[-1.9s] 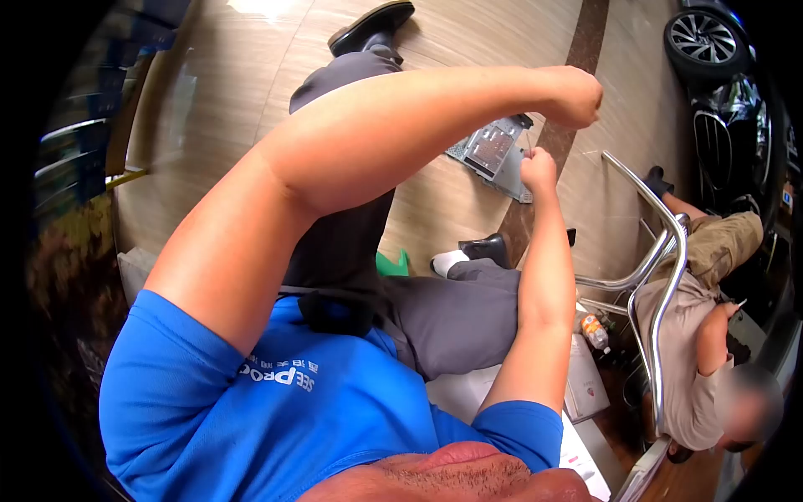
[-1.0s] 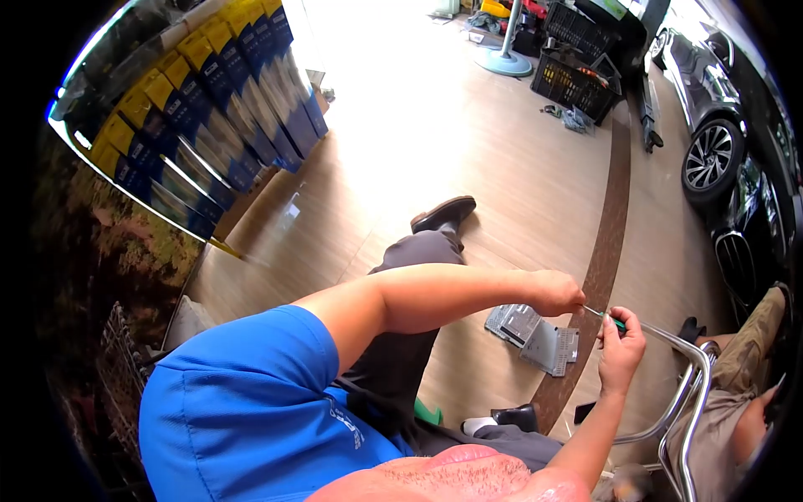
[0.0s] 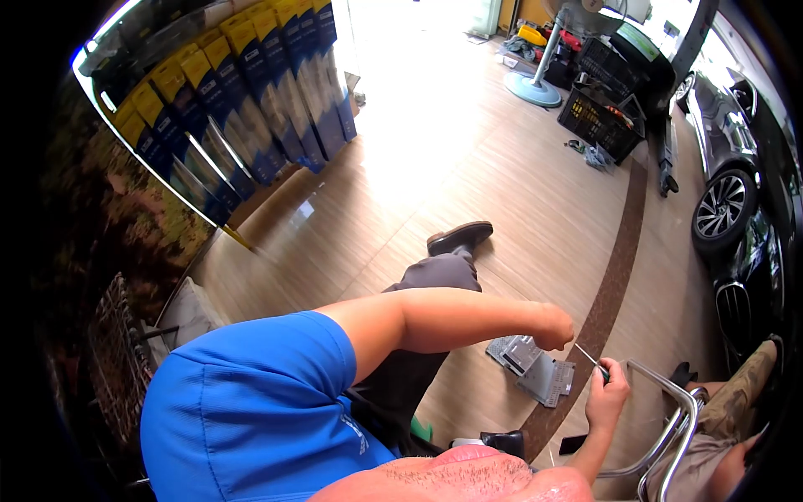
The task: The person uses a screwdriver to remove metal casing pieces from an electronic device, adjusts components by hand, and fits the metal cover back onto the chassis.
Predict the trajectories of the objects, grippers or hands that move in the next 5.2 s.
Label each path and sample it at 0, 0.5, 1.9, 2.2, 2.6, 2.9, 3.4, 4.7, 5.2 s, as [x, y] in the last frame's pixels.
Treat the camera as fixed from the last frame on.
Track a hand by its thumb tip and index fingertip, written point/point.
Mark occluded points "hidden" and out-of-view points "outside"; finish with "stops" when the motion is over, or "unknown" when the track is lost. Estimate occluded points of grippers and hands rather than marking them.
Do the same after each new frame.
green-handled screwdriver: [596, 365] [591, 368] [548, 357] stops
left hand: [558, 352]/[553, 344] [554, 355]/[551, 347] [558, 332]/[557, 335] [555, 328]/[556, 334] [558, 337]/[558, 330] [557, 337]/[556, 331] [560, 340]/[557, 332] [557, 339]/[554, 337] [562, 349]/[562, 337]
right hand: [600, 369]/[604, 362] [593, 370]/[597, 365] [547, 362]/[550, 354] [547, 359]/[549, 352] stops

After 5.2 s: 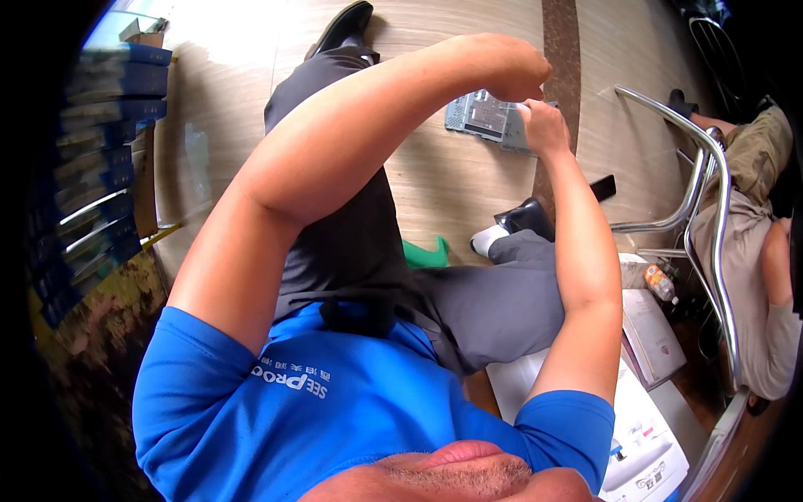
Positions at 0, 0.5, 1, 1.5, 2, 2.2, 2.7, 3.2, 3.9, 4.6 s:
left hand: [534, 98]/[527, 82] [546, 111]/[546, 89] [545, 109]/[544, 86] stops

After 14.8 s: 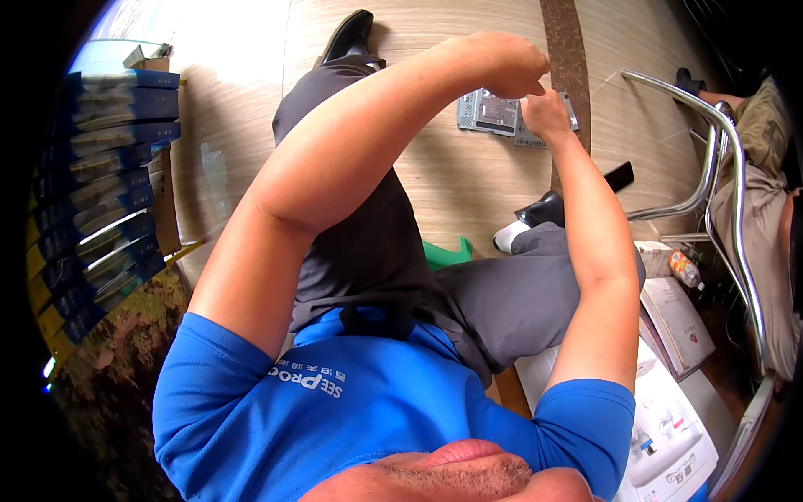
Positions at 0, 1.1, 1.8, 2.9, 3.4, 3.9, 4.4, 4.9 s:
metal car stereo chassis: [489, 112] [489, 112] [489, 112] [489, 112] [503, 94] [462, 108] [477, 113] [480, 105]
left hand: [538, 93]/[534, 72] [536, 97]/[534, 74] [528, 91]/[528, 73] [484, 114]/[470, 114] [482, 93]/[483, 98] [450, 83]/[439, 84] [492, 93]/[479, 96] [517, 94]/[501, 94]
right hand: [523, 99]/[523, 88] [520, 99]/[524, 92] [532, 88]/[536, 84] [680, 122]/[677, 123] [680, 126]/[674, 127] [702, 150]/[696, 147] [718, 147]/[733, 126] [698, 143]/[697, 131]

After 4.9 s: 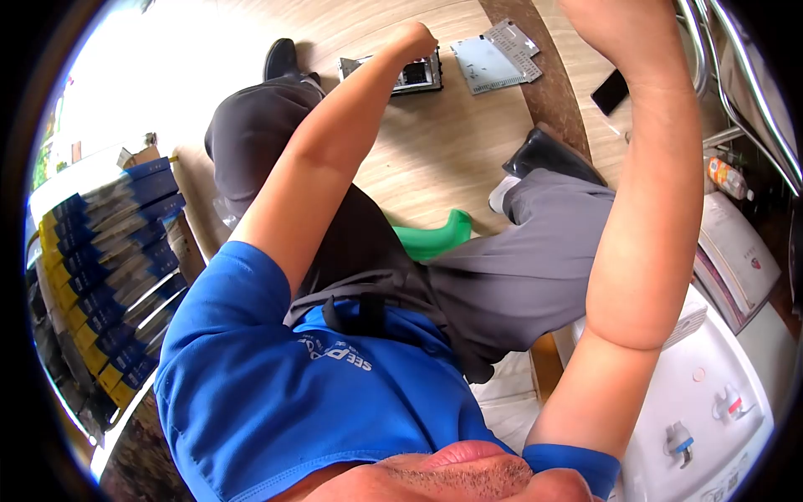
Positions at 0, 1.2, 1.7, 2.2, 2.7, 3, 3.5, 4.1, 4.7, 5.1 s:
left hand: [437, 44]/[421, 51] outside outside unknown

